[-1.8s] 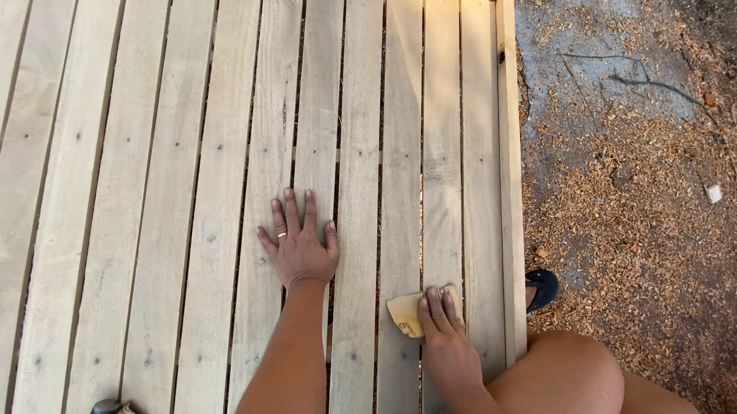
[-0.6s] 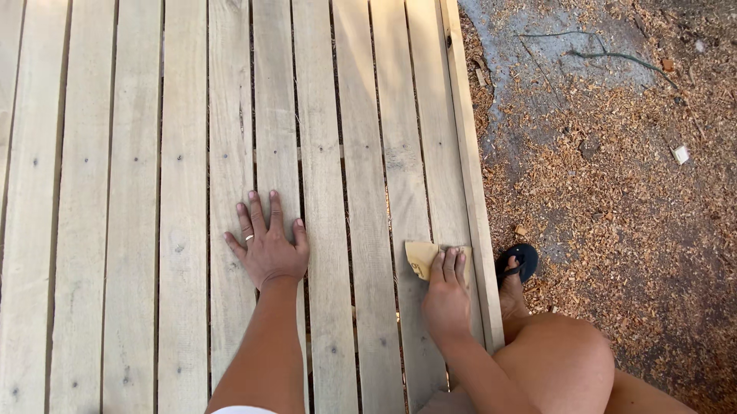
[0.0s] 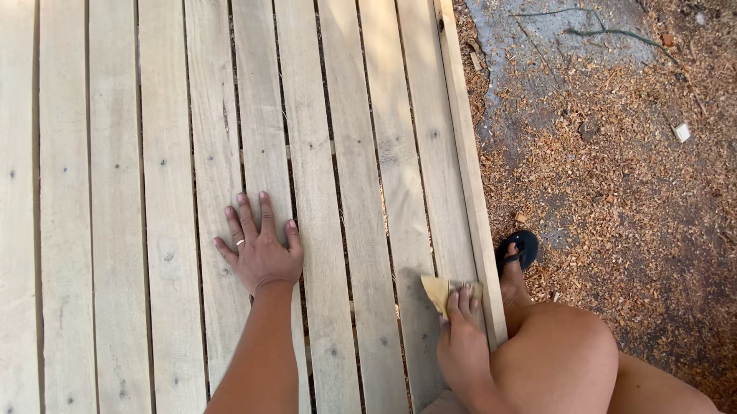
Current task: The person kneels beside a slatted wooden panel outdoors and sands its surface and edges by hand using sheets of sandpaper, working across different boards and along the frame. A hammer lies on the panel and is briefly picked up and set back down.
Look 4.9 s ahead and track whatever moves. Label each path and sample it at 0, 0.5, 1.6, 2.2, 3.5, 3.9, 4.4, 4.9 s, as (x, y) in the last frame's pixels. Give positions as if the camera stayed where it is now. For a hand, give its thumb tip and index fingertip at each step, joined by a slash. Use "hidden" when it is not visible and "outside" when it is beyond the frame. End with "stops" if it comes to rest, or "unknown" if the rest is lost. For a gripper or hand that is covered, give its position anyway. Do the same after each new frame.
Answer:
folded sandpaper sheet, tan and black: (448, 296) (415, 114) (402, 133) (396, 104) (389, 46) (405, 152) (375, 9) (406, 191)
left hand: (289, 225)/(262, 194) (288, 239)/(261, 208) (333, 157)/(313, 126) (337, 166)/(315, 133) stops
right hand: (445, 311)/(452, 284) (420, 132)/(426, 108) (410, 156)/(412, 125) (410, 126)/(406, 94) (400, 64)/(407, 37) (422, 172)/(421, 141) (388, 37)/(386, 10) (421, 205)/(418, 176)

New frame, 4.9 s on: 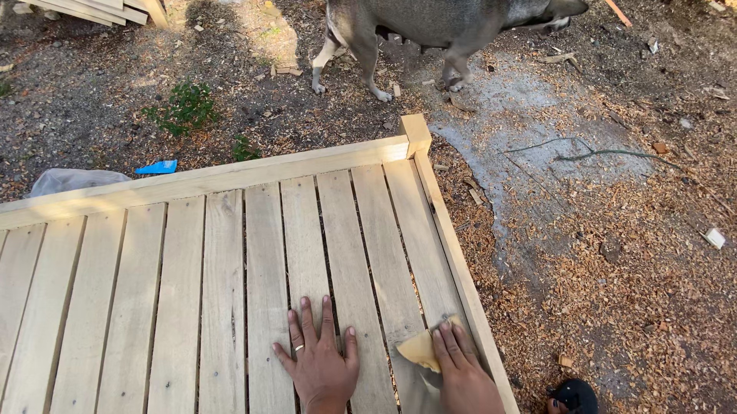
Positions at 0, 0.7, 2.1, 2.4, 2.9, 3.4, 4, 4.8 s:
folded sandpaper sheet, tan and black: (427, 345) (432, 347) (380, 177) (431, 372) (386, 207) (445, 410) (387, 182) (417, 411)
left hand: (348, 329)/(324, 299) (348, 327)/(325, 294) (348, 330)/(325, 298) (350, 325)/(326, 292) (350, 330)/(326, 295) (350, 325)/(327, 295) (349, 331)/(325, 301) outside/(385, 384)
right hand: (446, 361)/(438, 327) (449, 370)/(445, 328) (394, 198)/(390, 169) (454, 397)/(444, 353) (395, 219)/(394, 195) (459, 398)/(452, 397) (396, 200)/(394, 173) outside/(437, 399)

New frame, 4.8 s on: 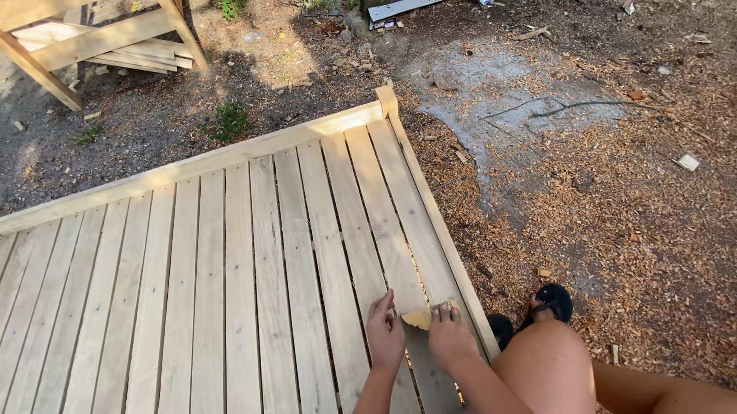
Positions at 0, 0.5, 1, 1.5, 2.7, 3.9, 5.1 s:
folded sandpaper sheet, tan and black: (423, 317) (410, 310) (414, 350) (401, 280) (388, 251) (401, 313) (396, 313)
left hand: (395, 317)/(391, 289) (410, 297)/(404, 284) (438, 366)/(434, 339) (418, 292)/(414, 268) (402, 262)/(402, 245) (390, 289)/(391, 302) (397, 309)/(384, 300)
right hand: (440, 336)/(439, 309) (416, 305)/(407, 310) (455, 272)/(449, 268) (464, 266)/(456, 260) (486, 272)/(477, 266) (453, 269)/(445, 264) (444, 271)/(436, 266)

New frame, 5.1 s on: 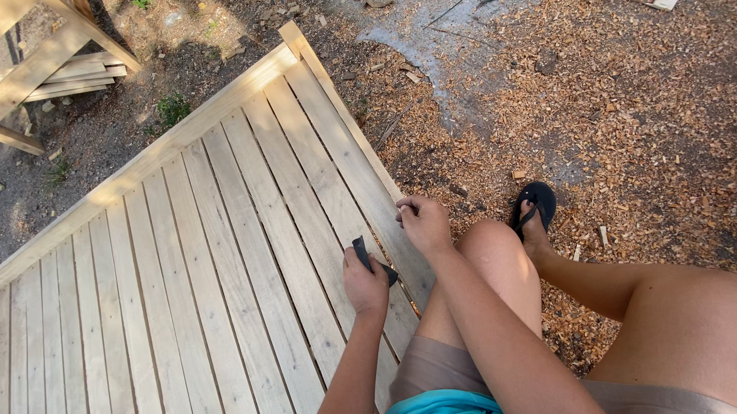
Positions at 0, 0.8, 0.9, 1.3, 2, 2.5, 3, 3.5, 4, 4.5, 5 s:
folded sandpaper sheet, tan and black: (371, 260) (376, 244) (371, 239) (377, 243) (382, 234) (372, 220) (357, 186) (363, 196) (356, 184) (359, 196) (367, 210)
left hand: (370, 257)/(357, 251) (386, 252)/(378, 255) (386, 251)/(374, 252) (392, 256)/(374, 246) (394, 258)/(379, 237) (384, 242)/(369, 219) (364, 204)/(352, 187) (367, 208)/(355, 188) (363, 202)/(352, 186) (368, 210)/(354, 195) (374, 220)/(359, 204)
right hand: (405, 206)/(397, 203) (403, 210)/(396, 207) (407, 206)/(399, 203) (393, 206)/(407, 186) (407, 195)/(415, 207) (409, 196)/(417, 208) stops

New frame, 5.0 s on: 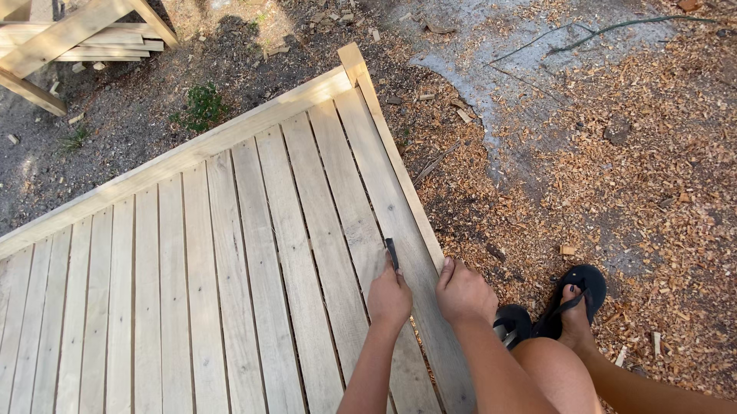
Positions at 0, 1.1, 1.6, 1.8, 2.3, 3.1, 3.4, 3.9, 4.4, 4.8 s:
folded sandpaper sheet, tan and black: (391, 254) (395, 259) (404, 283) (409, 297) (400, 280) (408, 293) (403, 277) (418, 317) (396, 260) (420, 304)
left hand: (397, 268)/(383, 246) (403, 279)/(389, 255) (412, 302)/(397, 277) (418, 319)/(403, 295) (409, 305)/(394, 278) (416, 320)/(401, 290) (411, 300)/(395, 271) (426, 345)/(408, 308) (406, 278)/(398, 259) (425, 330)/(412, 300)

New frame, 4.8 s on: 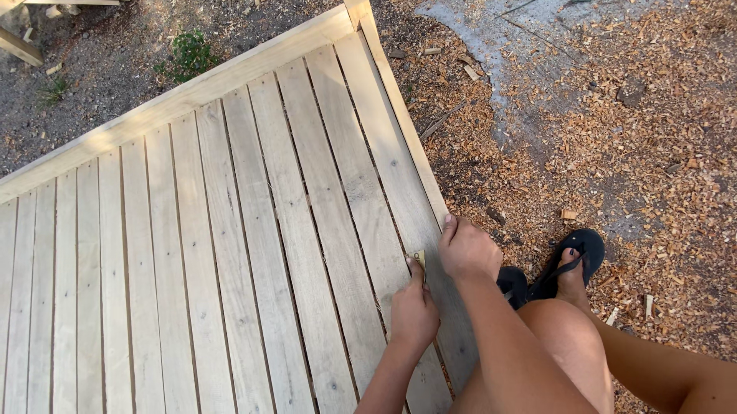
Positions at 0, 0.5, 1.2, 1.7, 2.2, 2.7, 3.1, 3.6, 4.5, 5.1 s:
folded sandpaper sheet, tan and black: (418, 265) (414, 254) (425, 273) (392, 265) (412, 240) (404, 204) (424, 246) (432, 248) (421, 246) (439, 285)
left hand: (422, 290)/(410, 261) (417, 276)/(402, 246) (431, 302)/(415, 265) (394, 268)/(407, 279) (346, 271)/(325, 251) (362, 273)/(337, 250) (366, 278)/(341, 254) stops
right hand: (450, 217)/(453, 229) (452, 217)/(455, 228) (453, 216)/(457, 230) (442, 218)/(427, 212) (430, 253)/(422, 242) (395, 224)/(388, 199) (418, 265)/(407, 237) (429, 271)/(413, 242) (420, 266)/(406, 238) (433, 308)/(418, 273)

